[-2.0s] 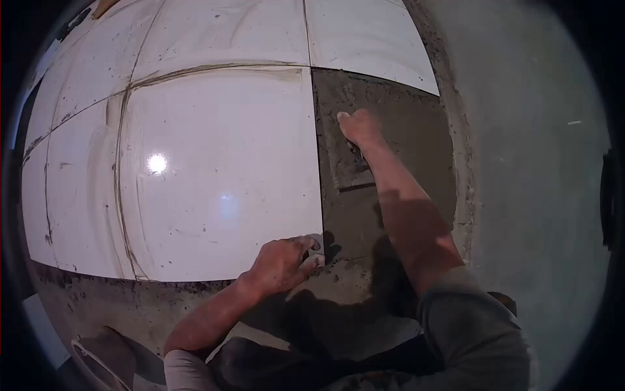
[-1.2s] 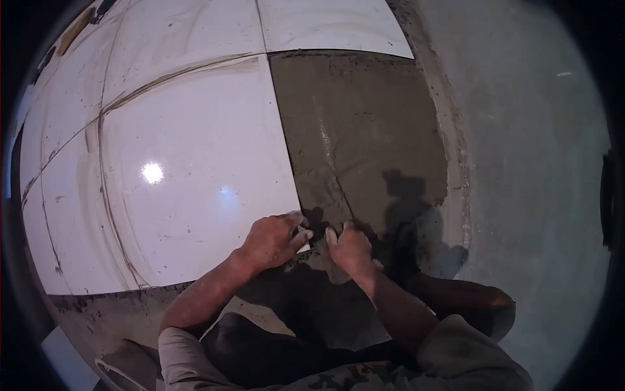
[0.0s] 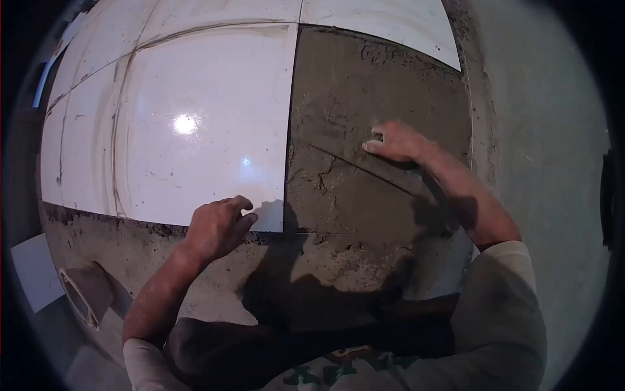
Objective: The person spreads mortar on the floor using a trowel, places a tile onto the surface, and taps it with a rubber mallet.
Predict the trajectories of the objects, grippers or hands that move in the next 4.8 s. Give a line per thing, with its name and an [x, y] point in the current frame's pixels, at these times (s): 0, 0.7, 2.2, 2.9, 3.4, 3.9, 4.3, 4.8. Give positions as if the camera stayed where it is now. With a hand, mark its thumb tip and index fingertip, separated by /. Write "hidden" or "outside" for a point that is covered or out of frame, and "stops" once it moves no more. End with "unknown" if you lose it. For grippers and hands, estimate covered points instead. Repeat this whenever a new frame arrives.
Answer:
rectangular mortar trowel: [363, 149] [359, 213] [354, 170] [355, 220] [402, 149] [362, 200] [386, 148] [352, 204]
left hand: [254, 217]/[246, 210] [279, 226]/[270, 213] [263, 240]/[256, 227] [281, 254]/[270, 237] [274, 252]/[263, 235] [274, 254]/[265, 239] [269, 253]/[260, 240] [272, 248]/[262, 232]
right hand: [365, 145]/[377, 139] [367, 223]/[376, 208] [359, 173]/[366, 158] [357, 231]/[367, 214] [398, 155]/[415, 150] [357, 206]/[372, 194] [388, 140]/[401, 135] [355, 211]/[365, 196]

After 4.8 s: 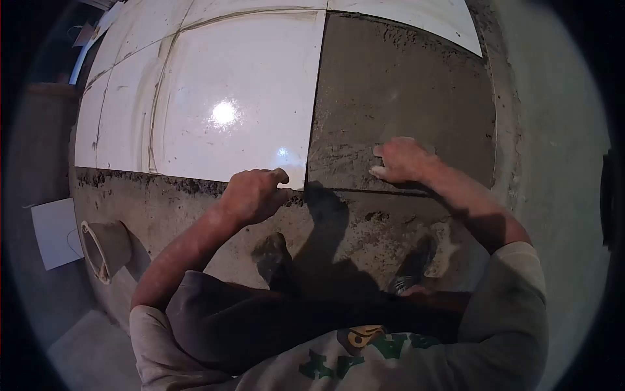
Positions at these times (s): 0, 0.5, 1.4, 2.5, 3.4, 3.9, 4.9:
rectangular mortar trowel: [372, 167] [370, 188] [379, 192] [342, 160] [339, 140] [432, 162] [403, 98]
left hand: [288, 194]/[280, 180] [288, 198]/[282, 183] [291, 200]/[285, 186] [306, 125]/[300, 111] [298, 134]/[291, 124] [338, 141]/[332, 129] [305, 144]/[299, 134]
right hand: [374, 173]/[385, 161] [373, 195]/[383, 181] [384, 203]/[397, 188] [333, 171]/[350, 169] [324, 151]/[329, 158] [421, 172]/[424, 175] [397, 105]/[410, 103]

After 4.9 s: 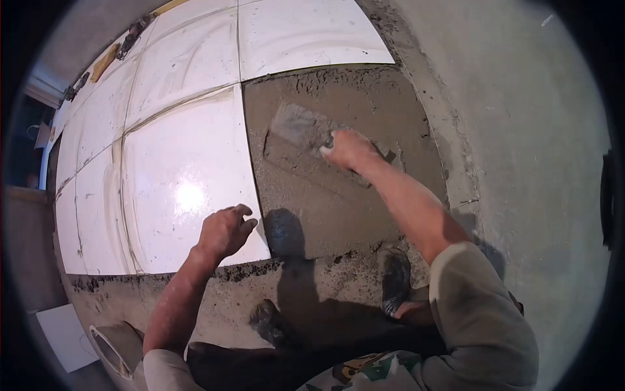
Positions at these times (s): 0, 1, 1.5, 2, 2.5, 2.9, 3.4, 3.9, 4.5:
rectangular mortar trowel: [327, 143] [402, 105] [408, 112] [372, 109] [322, 116] [301, 121] [316, 115] [404, 111] [391, 110]
left hand: [253, 221]/[246, 213] [249, 223]/[241, 216] [237, 235]/[231, 228] [233, 238]/[229, 231] [228, 231]/[223, 223] [231, 236]/[225, 228] [239, 233]/[233, 224] [247, 230]/[242, 222] [250, 231]/[244, 224]
right hand: [323, 153]/[336, 144] [393, 99]/[404, 111] [405, 103]/[415, 112] [375, 108]/[379, 111] [330, 115]/[330, 120] [305, 120]/[308, 125] [318, 112]/[327, 111] [400, 92]/[404, 101] [387, 87]/[390, 96]

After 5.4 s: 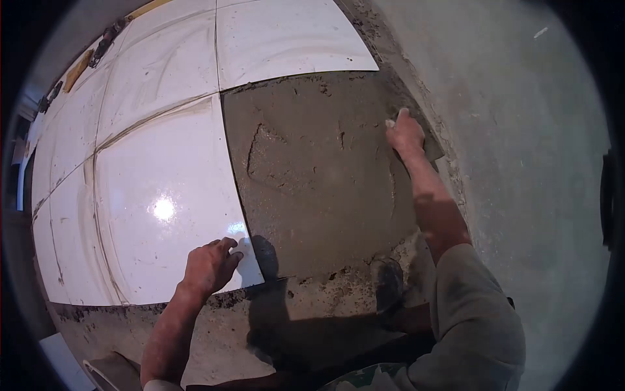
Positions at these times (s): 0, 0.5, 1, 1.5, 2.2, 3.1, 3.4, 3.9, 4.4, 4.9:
rectangular mortar trowel: [410, 115] [379, 115] [338, 112] [297, 117] [267, 121] [258, 122] [257, 121] [275, 161] [254, 147] [247, 130]
left hand: [238, 256]/[231, 247] [231, 263]/[226, 252] [222, 269]/[216, 258] [217, 271]/[214, 263] [220, 272]/[216, 261] [226, 265]/[222, 255] [227, 264]/[222, 255] [233, 265]/[228, 254] stops
right hand: [386, 122]/[402, 119] [356, 124]/[371, 118] [310, 124]/[330, 117] [269, 133]/[289, 122] [241, 142]/[259, 127] [233, 144]/[253, 131] [233, 142]/[251, 130] [272, 142]/[277, 158] [242, 124]/[251, 135] [242, 104]/[245, 118]

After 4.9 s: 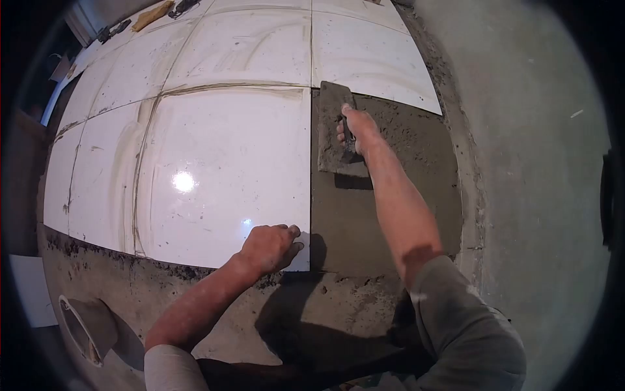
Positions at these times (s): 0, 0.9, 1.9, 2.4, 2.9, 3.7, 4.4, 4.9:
rectangular mortar trowel: [340, 130] [334, 139] [335, 140] [333, 211] [349, 181] [335, 226] [349, 192] [364, 152]
left hand: [299, 247]/[294, 235] [296, 255]/[291, 243] [296, 258]/[290, 246] [303, 251]/[297, 239] [303, 243]/[295, 233] [296, 236]/[291, 226] [307, 226]/[300, 218] [317, 225]/[308, 216]
right hand: [345, 106]/[341, 119] [335, 118]/[334, 130] [334, 116]/[329, 130] [331, 200]/[330, 214] [346, 165]/[347, 178] [327, 222]/[334, 233] [342, 195]/[351, 201] [360, 141]/[366, 148]

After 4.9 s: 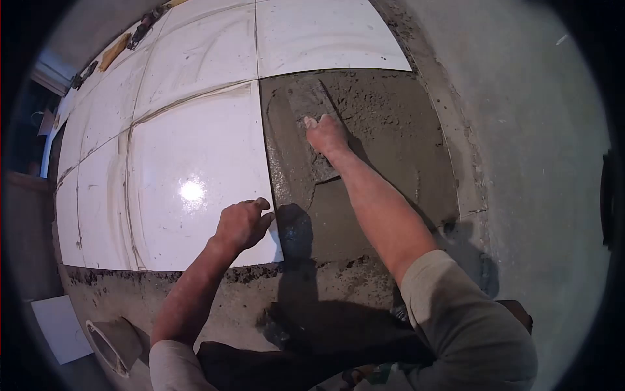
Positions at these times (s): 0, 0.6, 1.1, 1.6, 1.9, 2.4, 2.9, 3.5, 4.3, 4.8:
rectangular mortar trowel: [317, 130] [400, 120] [395, 116] [401, 114] [401, 114] [351, 117] [307, 128] [341, 120] [289, 132] [332, 118]
left hand: [271, 216]/[265, 208] [278, 218]/[270, 211] [269, 222]/[262, 215] [264, 221]/[258, 214] [267, 223]/[260, 217] [257, 227]/[252, 219] [246, 237]/[240, 227] [256, 235]/[249, 228] [249, 244]/[244, 236] [268, 232]/[261, 225]
right hand: [308, 120]/[321, 125] [402, 103]/[398, 115] [393, 97]/[392, 110] [399, 94]/[400, 108] [400, 95]/[401, 109] [345, 96]/[346, 109] [300, 109]/[307, 122] [335, 100]/[341, 112] [276, 122]/[289, 132] [323, 104]/[330, 117]

